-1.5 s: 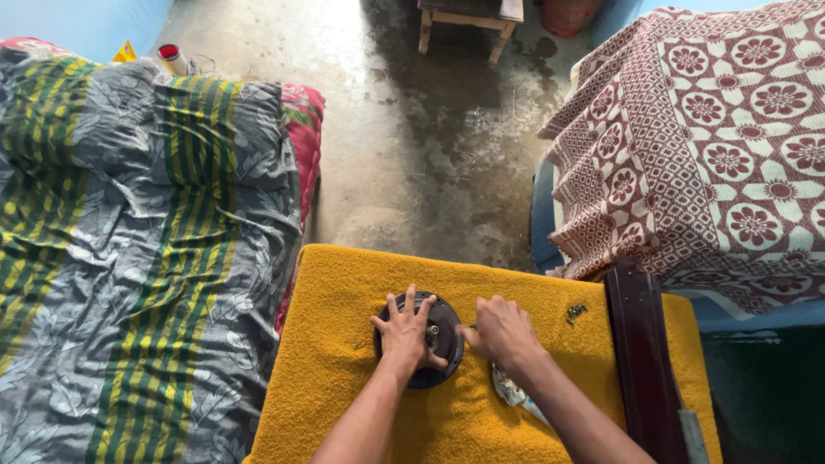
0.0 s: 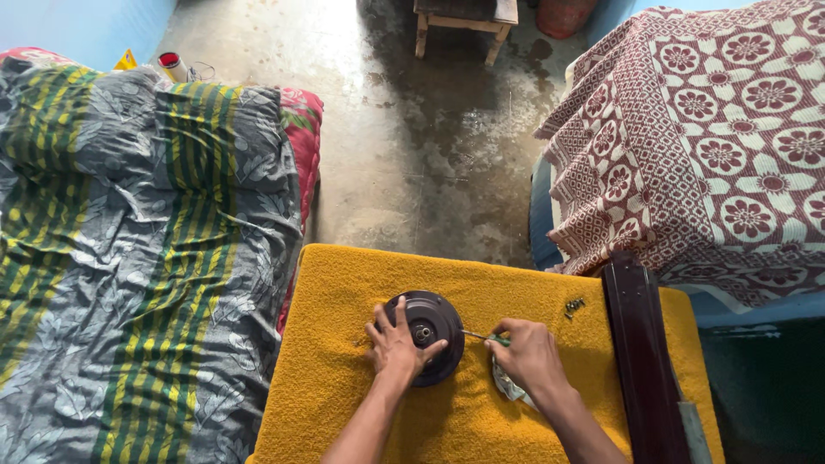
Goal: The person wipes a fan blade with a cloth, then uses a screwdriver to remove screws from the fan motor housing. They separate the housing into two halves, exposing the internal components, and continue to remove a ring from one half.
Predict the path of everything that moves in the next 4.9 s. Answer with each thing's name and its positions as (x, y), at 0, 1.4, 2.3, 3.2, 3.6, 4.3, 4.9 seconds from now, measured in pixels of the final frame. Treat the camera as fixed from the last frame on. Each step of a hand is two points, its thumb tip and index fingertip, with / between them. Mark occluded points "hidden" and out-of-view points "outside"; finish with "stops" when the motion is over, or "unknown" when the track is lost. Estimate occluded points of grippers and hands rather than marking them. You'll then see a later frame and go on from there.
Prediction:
left hand: (446, 348)/(400, 299) (448, 359)/(401, 297) (449, 359)/(404, 302) (448, 358)/(402, 298) (449, 358)/(402, 299) (434, 369)/(374, 343) (439, 369)/(404, 307)
right hand: (490, 344)/(497, 334) (488, 340)/(498, 346) (489, 345)/(502, 358) (484, 348)/(479, 343) (479, 352)/(479, 332) (487, 349)/(496, 340) (486, 347)/(496, 343)

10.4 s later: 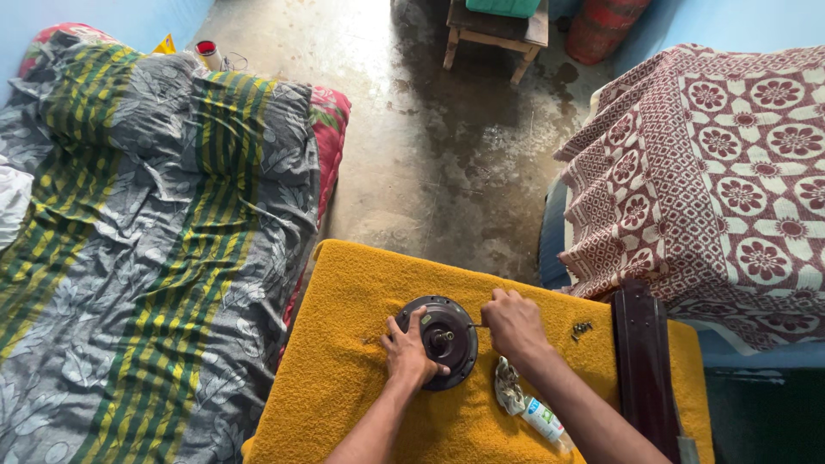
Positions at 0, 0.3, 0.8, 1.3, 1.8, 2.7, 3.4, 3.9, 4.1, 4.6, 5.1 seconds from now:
green-handled screwdriver: (495, 326) (517, 333) (516, 334) (529, 342) stops
left hand: (447, 374)/(422, 307) (445, 368)/(416, 304) (400, 317)/(402, 305) (399, 313)/(398, 309) (395, 314)/(398, 310) (452, 367)/(422, 299) stops
right hand: (492, 322)/(494, 323) (508, 335)/(513, 334) (513, 334)/(515, 326) (468, 321)/(469, 318) (471, 323)/(468, 316) (484, 330)/(473, 318) (476, 327)/(474, 316) (472, 327)/(472, 322) (475, 328)/(473, 317) (472, 330)/(477, 322) (474, 327)/(470, 320)

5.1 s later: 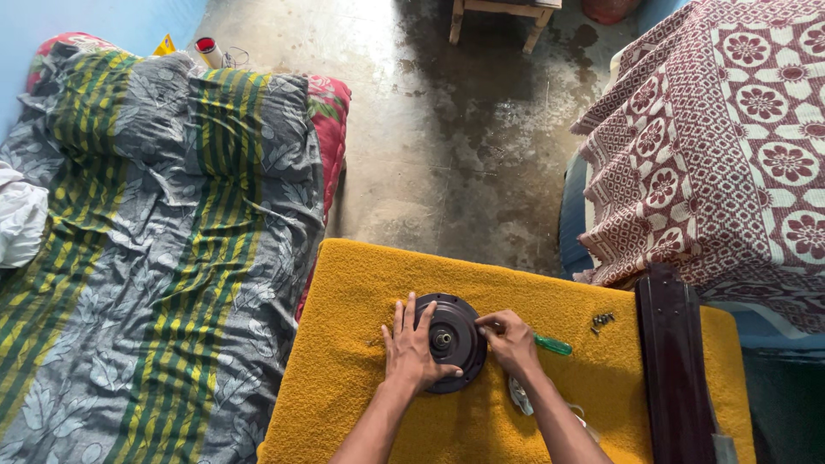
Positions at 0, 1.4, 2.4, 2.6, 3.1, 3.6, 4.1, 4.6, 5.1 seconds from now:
small metal screw: (481, 326) (486, 328) (481, 331) (486, 335) (486, 338) (577, 324) hidden hidden hidden
left hand: (458, 378)/(431, 300) (403, 312)/(408, 310) (467, 375)/(428, 315) (466, 377)/(430, 315) (465, 381)/(432, 312) (442, 392)/(450, 316) (423, 382)/(412, 303) (465, 376)/(414, 311) (466, 362)/(422, 297)
right hand: (483, 329)/(479, 322) (482, 333)/(481, 318) (478, 336)/(481, 326) (480, 341)/(481, 319) (482, 343)/(486, 331) (578, 322)/(581, 315) (522, 330)/(522, 318) (483, 338)/(487, 333) (483, 317)/(476, 308)

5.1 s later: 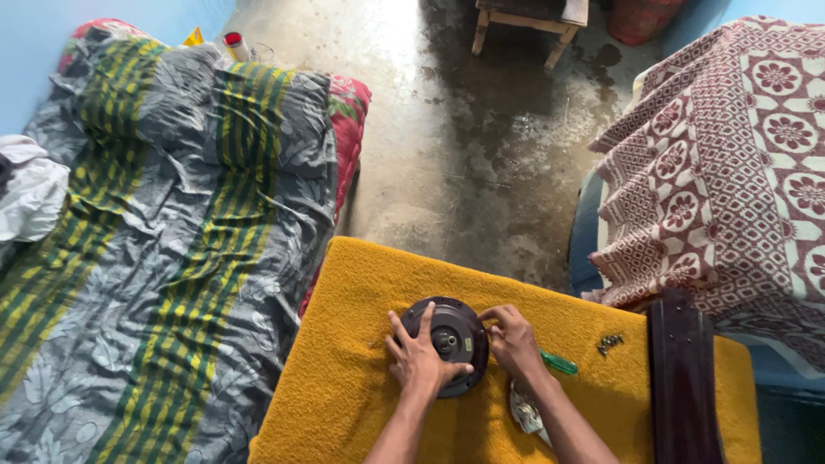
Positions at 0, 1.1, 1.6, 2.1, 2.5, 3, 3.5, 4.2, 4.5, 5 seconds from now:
right hand: (489, 328)/(482, 319) (484, 344)/(481, 339) (485, 345)/(487, 341) (482, 349)/(487, 342) (483, 346)/(485, 338) (486, 348)/(485, 332) (483, 349)/(491, 340) (480, 348)/(489, 337) (484, 348)/(481, 336) (481, 350)/(479, 337)

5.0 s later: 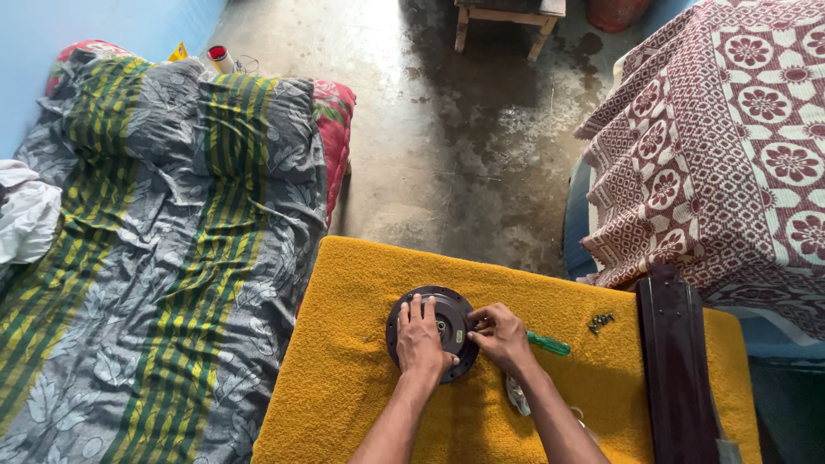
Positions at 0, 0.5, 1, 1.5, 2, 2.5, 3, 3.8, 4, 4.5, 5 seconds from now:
small metal screw: (473, 330) (525, 324) (575, 319) stops
left hand: (457, 362)/(428, 297) (452, 366)/(434, 297) (455, 371)/(426, 303) (454, 367)/(437, 300) (454, 368)/(445, 299) (452, 369)/(446, 299) (446, 368)/(444, 299) stops
right hand: (473, 334)/(471, 322) (539, 316)/(542, 305) (486, 323)/(486, 304) (471, 330)/(476, 325) (474, 319)/(471, 311) (475, 317)/(467, 301) (479, 321)/(467, 312) (478, 323)/(468, 313) (472, 321)/(477, 314) (470, 320)/(481, 321) (480, 324)/(467, 311)

